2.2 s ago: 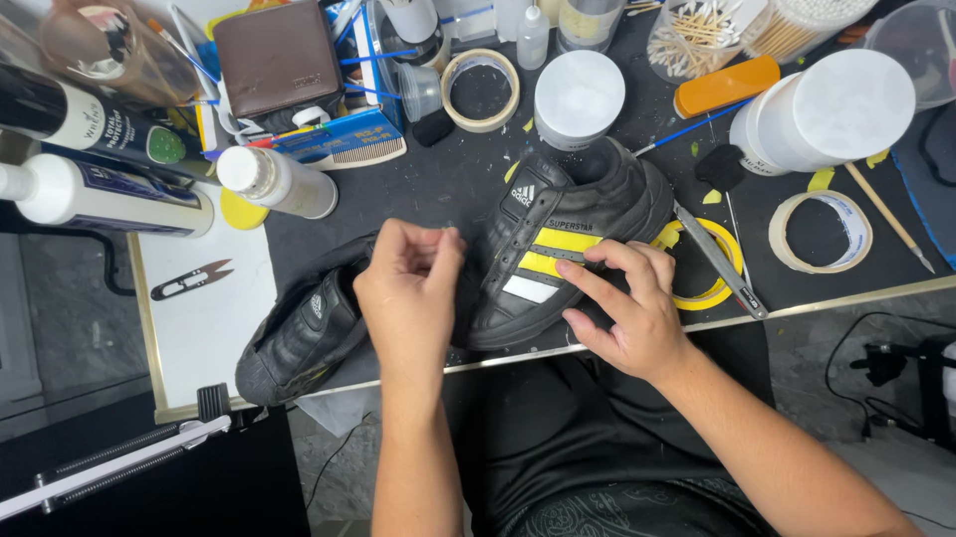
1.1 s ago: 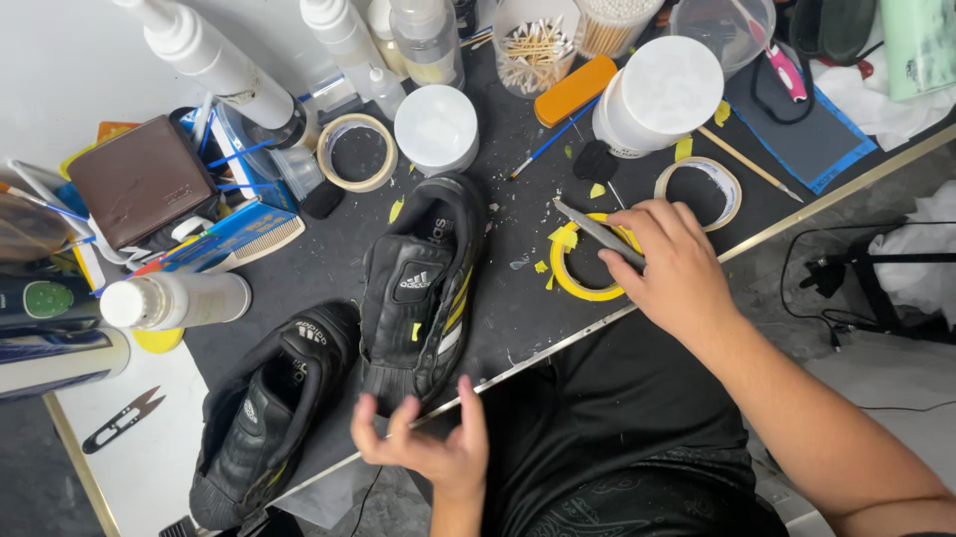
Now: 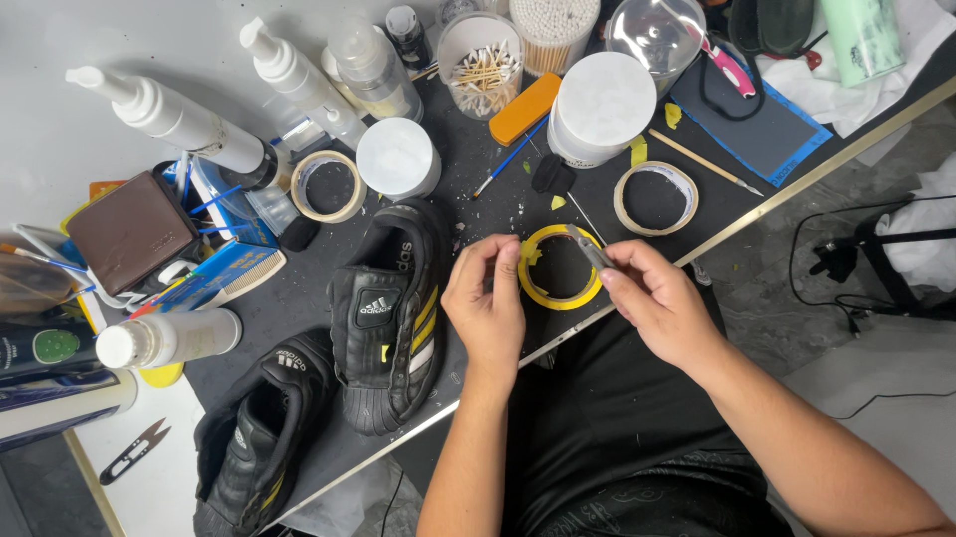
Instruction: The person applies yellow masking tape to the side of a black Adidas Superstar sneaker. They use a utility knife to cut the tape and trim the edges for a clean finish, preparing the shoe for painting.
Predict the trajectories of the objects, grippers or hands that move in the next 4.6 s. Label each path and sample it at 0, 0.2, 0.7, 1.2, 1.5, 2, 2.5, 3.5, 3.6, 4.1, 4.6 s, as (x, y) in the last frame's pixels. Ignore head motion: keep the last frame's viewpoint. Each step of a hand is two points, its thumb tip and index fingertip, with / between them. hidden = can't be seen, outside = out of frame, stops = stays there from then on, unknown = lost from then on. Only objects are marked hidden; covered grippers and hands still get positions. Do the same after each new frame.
grey and red utility knife: (593, 254) (615, 269) (596, 277) (662, 267) (628, 276) (578, 287) (581, 275) (557, 304) (551, 313) (550, 311) (540, 312)
roll of yellow masking tape: (562, 267) (563, 265) (568, 265) (602, 245) (566, 256) (545, 274) (552, 266) (530, 261) stops
left hand: (520, 243)/(519, 238) (527, 248)/(518, 236) (493, 250)/(497, 226) (506, 244)/(501, 203) (551, 298)/(526, 277) (517, 313)/(507, 304) (504, 333)/(498, 332) (503, 362)/(506, 340) (508, 363)/(515, 328) (526, 320)/(514, 325) (527, 321)/(511, 337)
right hand: (600, 278)/(593, 268) (582, 293)/(589, 267) (574, 320)/(597, 275) (614, 299)/(633, 275) (591, 308)/(600, 280) (555, 325)/(567, 285) (595, 302)/(592, 271) (567, 334)/(557, 292) (570, 333)/(555, 302) stops

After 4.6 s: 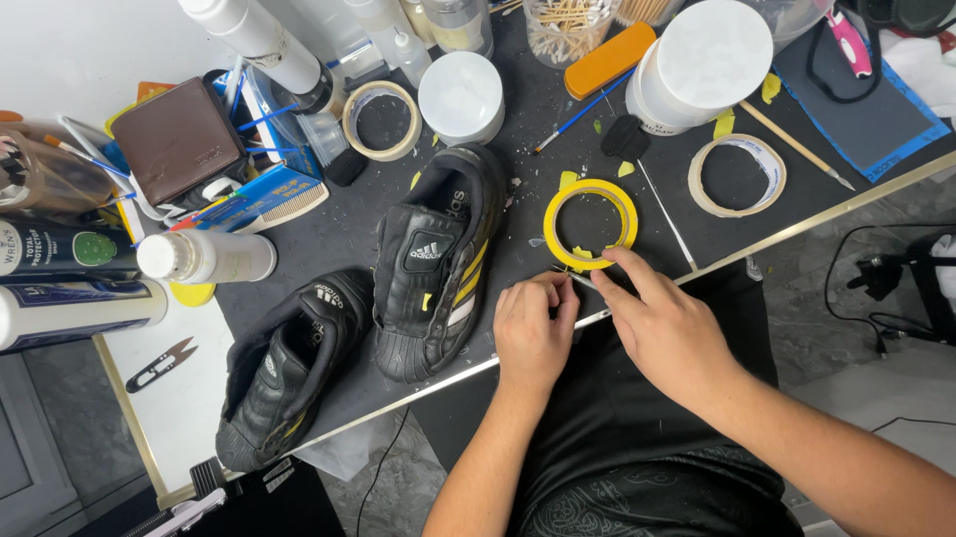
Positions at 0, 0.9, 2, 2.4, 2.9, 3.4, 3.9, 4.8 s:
grey and red utility knife: (584, 279) (649, 212) stops
cut strip of yellow tape: hidden (498, 348) (498, 304) (479, 310) (467, 315) (472, 316) stops
left hand: (570, 285)/(552, 300) (495, 367)/(490, 360) (448, 325)/(442, 313) (455, 318)/(441, 314) (442, 318)/(430, 329) (454, 322)/(436, 333) stops
right hand: (617, 310)/(602, 275) (550, 321)/(535, 257) (493, 307)/(498, 287) (487, 310)/(494, 292) (486, 309)/(492, 287) (491, 307)/(504, 286) stops

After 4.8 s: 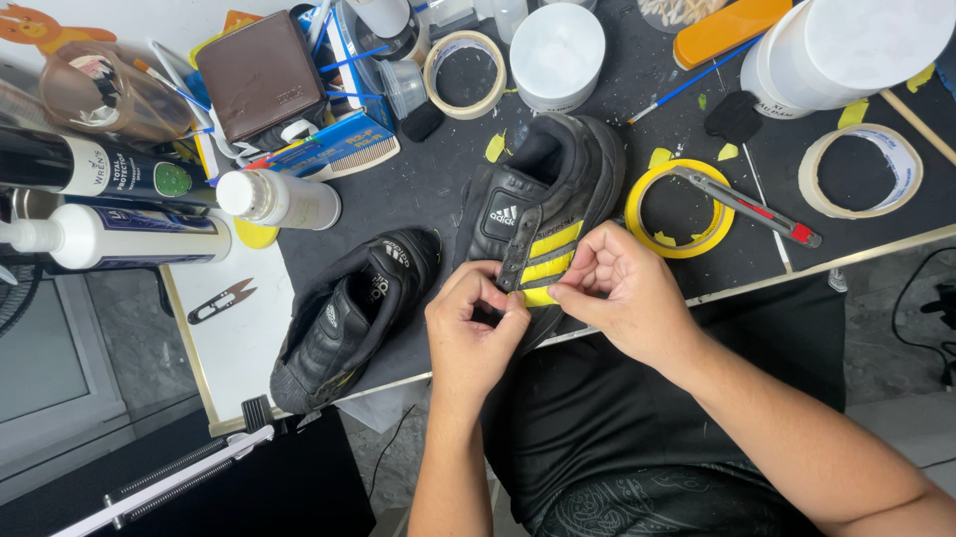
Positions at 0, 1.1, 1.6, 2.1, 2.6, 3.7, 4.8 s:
black Adidas sneaker with taped stripes: (538, 227) (542, 224) (536, 224) (534, 223) (533, 221) (516, 228) (518, 229)
left hand: (518, 297)/(499, 308) (517, 297)/(484, 303) (511, 295)/(478, 289) (515, 296)/(483, 292) (497, 297)/(477, 272) (503, 299)/(494, 291) (509, 303)/(496, 294)
right hand: (558, 292)/(578, 271) (564, 285)/(583, 278) (561, 287)/(576, 278) (559, 288)/(577, 273) (557, 297)/(576, 267) (552, 301)/(564, 261) (554, 312)/(528, 301)

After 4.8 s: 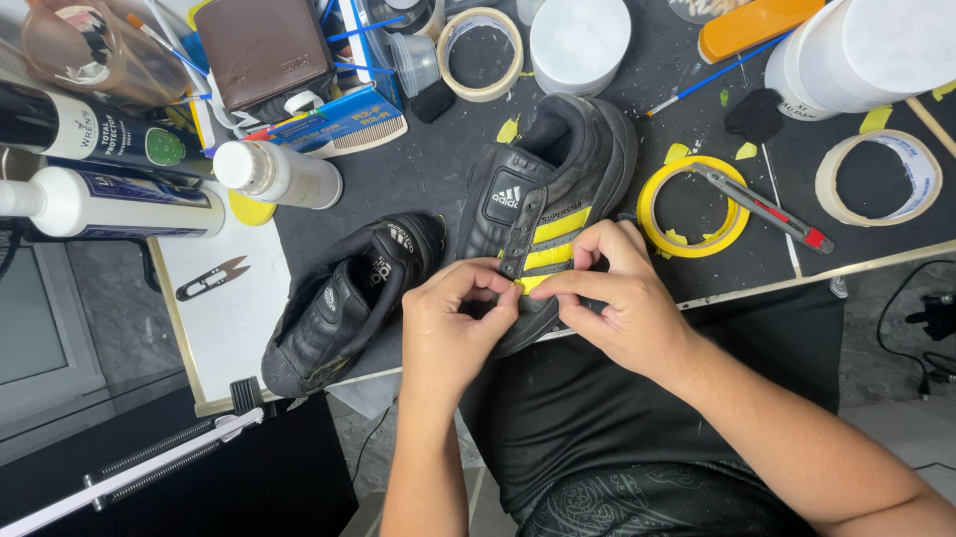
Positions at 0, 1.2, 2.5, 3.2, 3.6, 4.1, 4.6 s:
grey and red utility knife: (763, 207) (763, 207) (751, 190) (604, 271) (619, 300) (636, 290) (634, 296)
cut strip of yellow tape: (535, 283) (524, 269) (540, 260) (539, 257) (576, 238) (586, 234) (591, 236)
left hand: (516, 291)/(503, 281) (506, 276)/(479, 246) (509, 261)/(475, 262) (501, 271)/(466, 263) (561, 278)/(510, 249) (562, 269)/(554, 275) (562, 268)/(552, 278)
right hand: (562, 302)/(538, 290) (568, 295)/(552, 273) (763, 222)/(764, 181) (626, 294)/(612, 273) (625, 326)/(612, 282) (624, 311)/(611, 267) (616, 317)/(603, 272)

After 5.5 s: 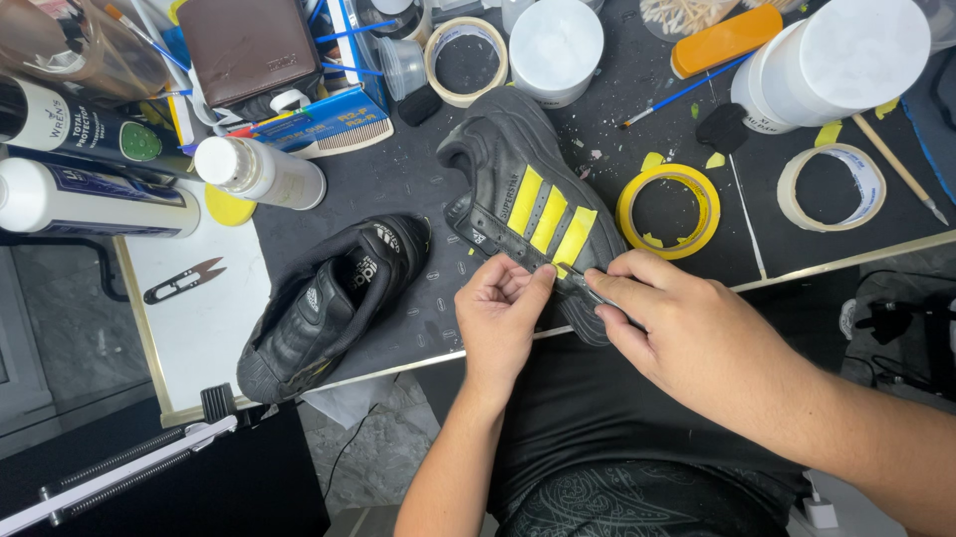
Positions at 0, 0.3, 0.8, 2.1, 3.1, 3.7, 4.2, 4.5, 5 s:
black Adidas sneaker with taped stripes: (538, 209) (538, 209) (538, 208) (541, 208) (538, 214) (490, 226) (564, 249) (551, 250) (539, 253)
grey and red utility knife: (600, 292) (603, 294) (607, 297) (601, 287) (646, 281) (643, 287) (588, 329) (559, 336) hidden
cut strip of yellow tape: (574, 237) (574, 237) (574, 237) (581, 234) (572, 239) (481, 268) (508, 294) stops
left hand: (548, 269)/(541, 279) (548, 268)/(543, 275) (549, 267)/(542, 278) (560, 280)/(548, 257) (539, 280)/(538, 271) (440, 287)/(461, 255) (475, 266)/(478, 268) (499, 238)/(488, 243) (519, 260)/(516, 237)
right hand: (604, 322)/(594, 287) (606, 326)/(592, 286) (612, 327)/(596, 287) (631, 334)/(609, 293) (621, 301)/(632, 261) (605, 286)/(597, 272) (554, 320)/(536, 298) (548, 335)/(532, 304) (570, 310)/(556, 286)

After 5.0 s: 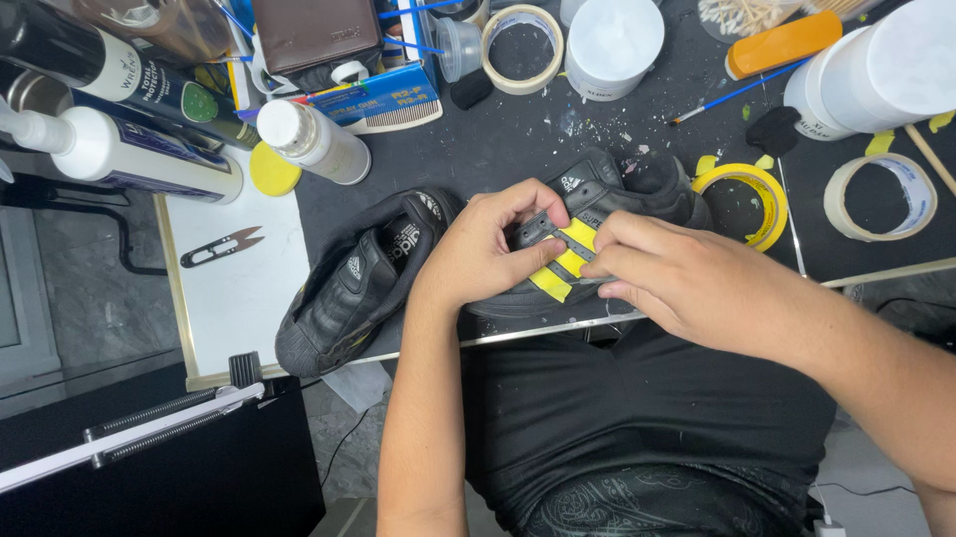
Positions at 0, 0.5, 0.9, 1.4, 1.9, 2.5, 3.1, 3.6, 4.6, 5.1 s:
black Adidas sneaker with taped stripes: (583, 242) (585, 233) (574, 232) (586, 232) (592, 223) (592, 228) (583, 234) (670, 158) (685, 213) (685, 213)
grey and red utility knife: hidden hidden hidden hidden hidden (597, 307) (604, 334) (842, 206) (771, 234) (816, 225)
roll of yellow masking tape: (738, 209) (738, 209) (738, 209) (738, 209) (738, 209) (738, 209) (738, 209) (738, 209) (751, 189) (772, 180)
cut strip of yellow tape: (550, 283) (547, 279) (540, 282) (548, 282) (553, 275) (551, 280) (531, 270) (636, 234) (682, 278) (682, 278)
left hand: (561, 247)/(560, 223) (560, 247)/(556, 226) (566, 245)/(562, 223) (564, 247)/(560, 225) (563, 245)/(559, 226) (563, 251)/(562, 224) (558, 282)/(562, 218) (569, 249)/(560, 221) (689, 240)/(678, 241) (685, 256)/(681, 244)
right hand: (612, 300)/(599, 275) (593, 304)/(571, 275) (596, 302)/(568, 276) (604, 306)/(577, 277) (624, 306)/(589, 278) (587, 322)/(575, 285) (604, 323)/(597, 305) (806, 190)/(819, 180) (737, 233)/(744, 198) (774, 233)/(777, 203)

